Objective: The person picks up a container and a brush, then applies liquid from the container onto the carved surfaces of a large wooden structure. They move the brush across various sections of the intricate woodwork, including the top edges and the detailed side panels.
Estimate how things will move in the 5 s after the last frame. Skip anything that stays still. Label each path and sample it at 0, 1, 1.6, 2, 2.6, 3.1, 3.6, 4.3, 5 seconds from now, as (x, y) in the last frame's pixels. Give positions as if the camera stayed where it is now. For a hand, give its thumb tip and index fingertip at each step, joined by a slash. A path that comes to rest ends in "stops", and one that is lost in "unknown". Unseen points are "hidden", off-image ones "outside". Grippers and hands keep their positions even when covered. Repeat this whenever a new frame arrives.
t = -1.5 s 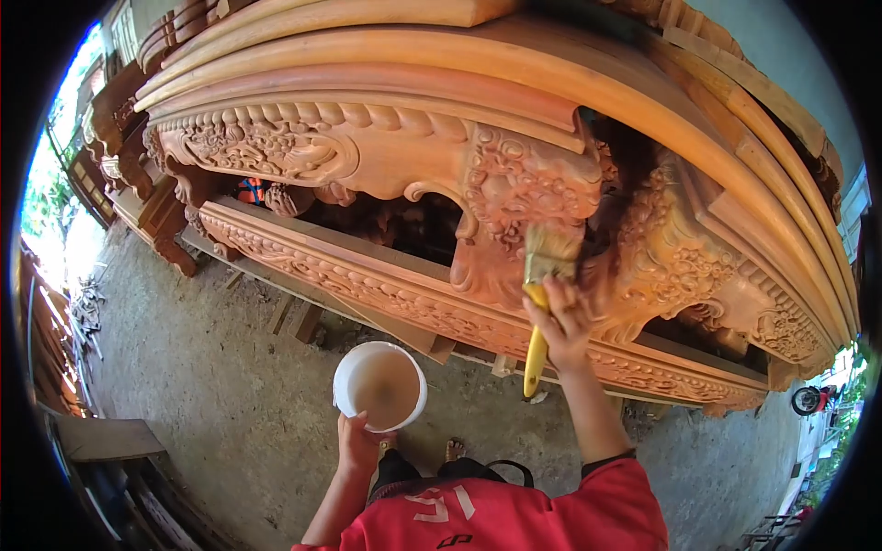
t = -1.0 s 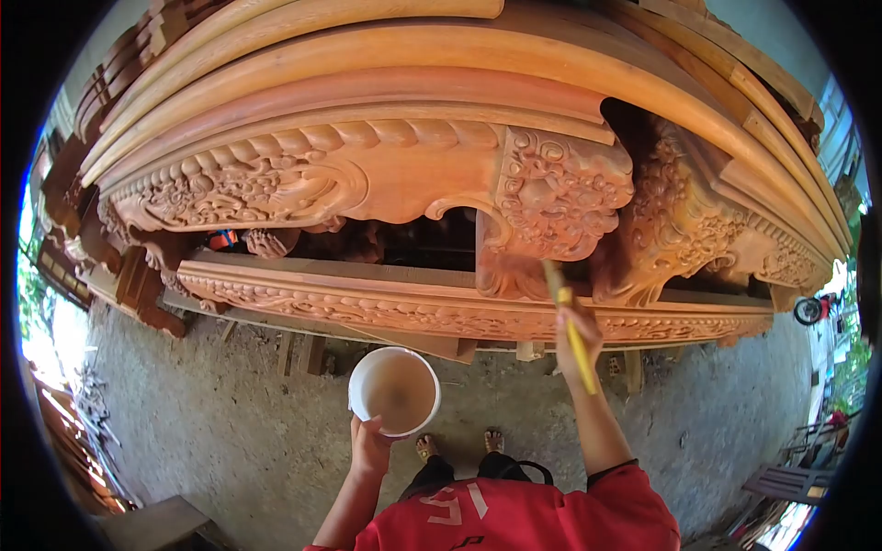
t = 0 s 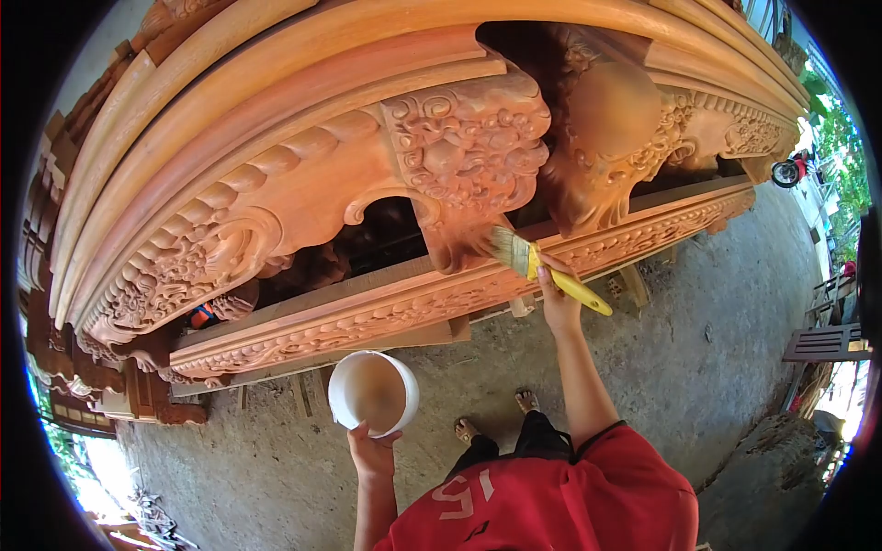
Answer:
white plastic container: (373, 394) (393, 385) (391, 398) (403, 404) (404, 403) (398, 405) (389, 390) (382, 387) (366, 381)
yellow-handled paintbrush: (537, 267) (512, 288) (572, 266) (563, 246) (561, 259) (550, 282) (557, 281) (511, 291) (561, 284)
left hand: (359, 422)/(362, 400) (381, 415)/(382, 391) (378, 429)/(379, 403) (391, 434)/(394, 408) (391, 432)/(396, 408) (384, 432)/(388, 409) (379, 419)/(380, 396) (370, 413)/(373, 394) (355, 407)/(356, 388)
right hand: (540, 270)/(541, 258) (516, 304)/(502, 288) (561, 273)/(559, 257) (568, 233)/(564, 229) (568, 249)/(563, 247) (559, 273)/(555, 271) (564, 277)/(557, 269) (519, 303)/(507, 290) (556, 284)/(555, 276)

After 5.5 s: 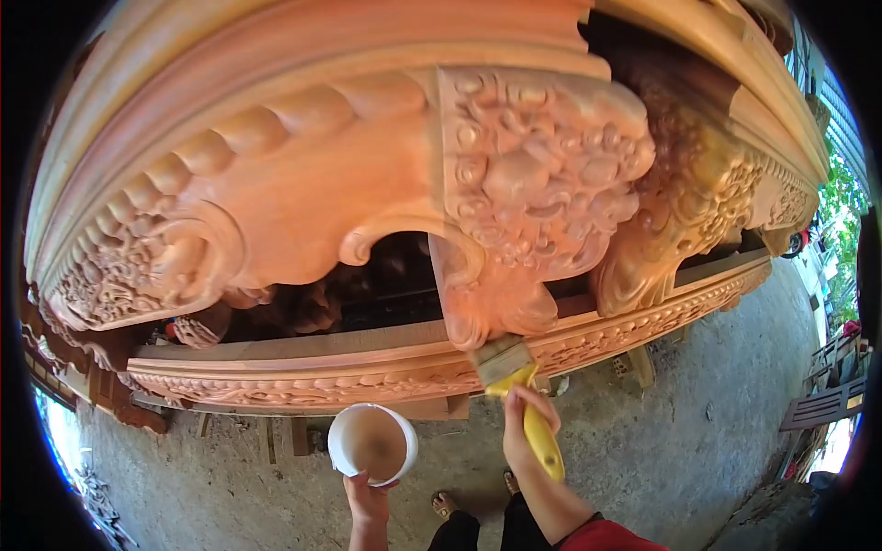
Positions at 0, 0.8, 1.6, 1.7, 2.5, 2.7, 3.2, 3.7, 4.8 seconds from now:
white plastic container: (372, 445) (404, 466) (410, 470) (412, 472) (392, 475) (392, 480) (416, 477) (472, 478) (464, 479)
yellow-handled paintbrush: (521, 393) (510, 395) (511, 395) (541, 383) (548, 392) (464, 423) (620, 373) (568, 385) (590, 429)
left hand: (359, 469)/(359, 446) (395, 492)/(390, 469) (398, 496)/(389, 469) (401, 500)/(389, 473) (383, 500)/(378, 474) (377, 503)/(374, 477) (403, 500)/(398, 476) (466, 502)/(458, 482) (463, 505)/(444, 485)
right hand: (515, 390)/(519, 381) (509, 414)/(513, 403) (524, 400)/(518, 385) (541, 397)/(542, 378) (542, 379)/(553, 358) (457, 424)/(449, 414) (621, 372)/(632, 359) (554, 389)/(564, 374) (616, 419)/(607, 403)

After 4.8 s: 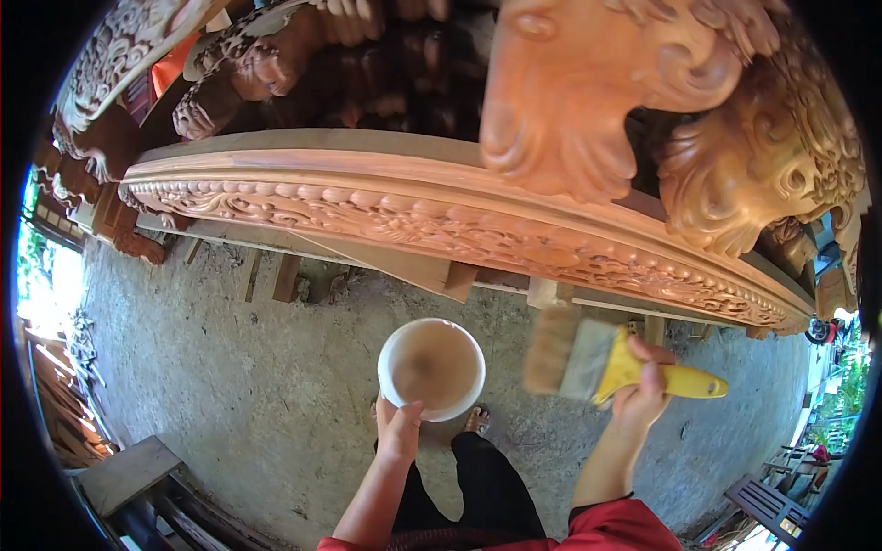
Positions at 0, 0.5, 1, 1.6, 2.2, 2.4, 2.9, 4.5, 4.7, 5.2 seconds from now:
white plastic container: (431, 369) (333, 378) (278, 376) (241, 373) (174, 333) (157, 298) (116, 238) (168, 249) (171, 249) (179, 242)
yellow-handled paintbrush: (617, 366) (405, 362) (356, 164) (445, 137) (280, 130) (230, 100) (351, 76) (105, 213) (116, 217) (86, 157)
left hand: (416, 404)/(405, 368) (312, 402)/(313, 369) (257, 399)/(265, 370) (220, 397)/(230, 363) (159, 374)/(171, 339) (139, 332)/(155, 307) (101, 264)/(117, 240) (142, 272)/(167, 243) (145, 273)/(170, 241) (152, 265)/(175, 234)
right hand: (656, 366)/(651, 341) (411, 361)/(407, 341) (343, 169)/(358, 154) (441, 112)/(453, 115) (286, 135)/(295, 130) (215, 100)/(227, 94) (340, 94)/(348, 79) (103, 206)/(111, 201) (113, 212)/(122, 205) (84, 154)/(101, 128)

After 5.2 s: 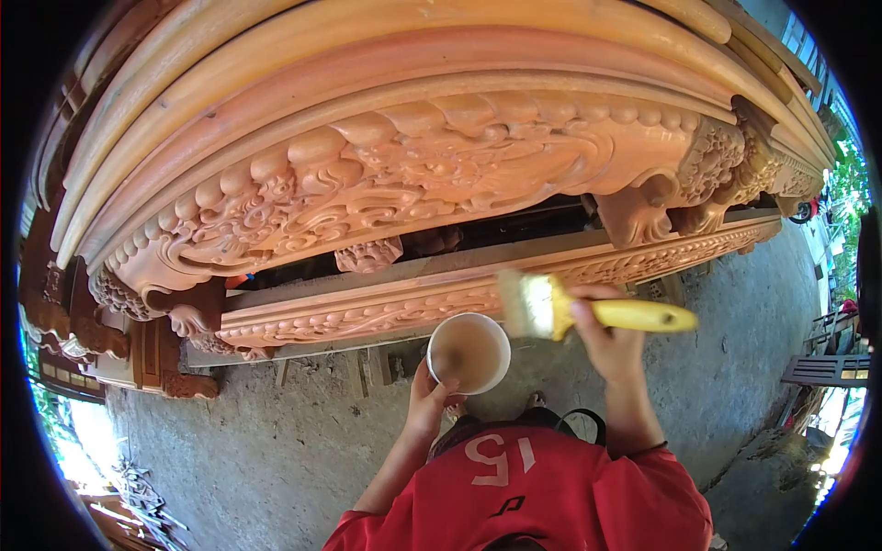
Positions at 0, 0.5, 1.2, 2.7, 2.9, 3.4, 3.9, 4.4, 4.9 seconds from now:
white plastic container: (469, 354) (436, 355) (387, 342) (381, 349) (396, 339) (424, 333) (432, 323) (447, 324) (432, 335)
yellow-handled paintbrush: (579, 310) (643, 174) (735, 136) (757, 142) (778, 146) (627, 146) (630, 158) (736, 203) (695, 197)
left hand: (452, 382)/(441, 353) (425, 384)/(417, 359) (384, 377)/(376, 349) (374, 381)/(368, 353) (386, 374)/(382, 346) (413, 366)/(408, 336) (418, 357)/(416, 328) (434, 356)/(432, 329) (419, 367)/(420, 340)
right hand: (574, 309)/(579, 292) (627, 170)/(645, 152) (739, 126)/(732, 119) (742, 142)/(739, 132) (763, 144)/(764, 131) (629, 134)/(633, 110) (607, 154)/(610, 110) (736, 189)/(735, 171) (684, 184)/(698, 159)

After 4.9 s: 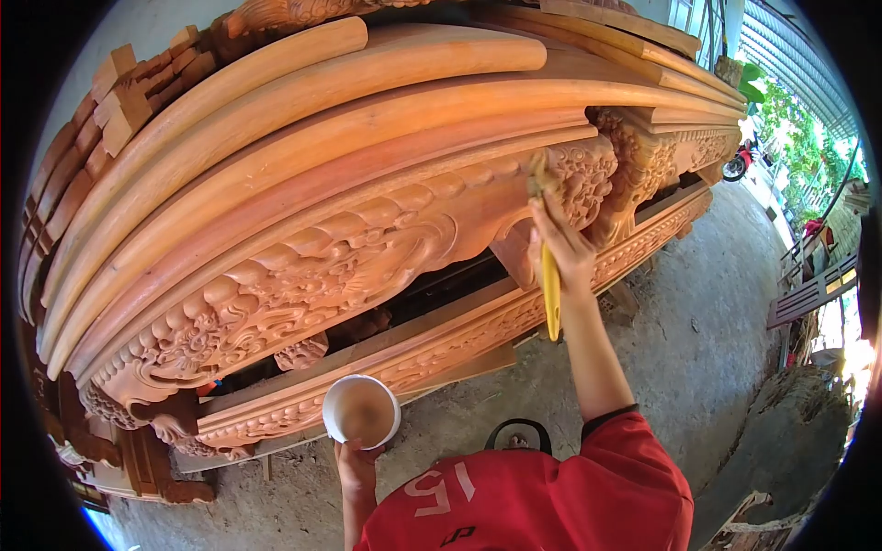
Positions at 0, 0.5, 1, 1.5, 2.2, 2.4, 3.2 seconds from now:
white plastic container: (361, 412) (375, 393) (392, 399) (364, 405) (389, 396) (398, 408) (383, 452)
yellow-handled paintbrush: (546, 234) (488, 266) (557, 246) (386, 339) (601, 240) (555, 232) (443, 315)
left hand: (356, 440)/(354, 418) (366, 420)/(365, 400) (380, 423)/(379, 401) (354, 429)/(354, 407) (378, 420)/(378, 399) (393, 435)/(387, 413) (392, 482)/(377, 461)
right hand: (534, 225)/(537, 198) (479, 265)/(468, 242) (542, 248)/(542, 232) (380, 329)/(367, 321) (588, 242)/(590, 232) (544, 238)/(542, 222) (448, 325)/(433, 324)

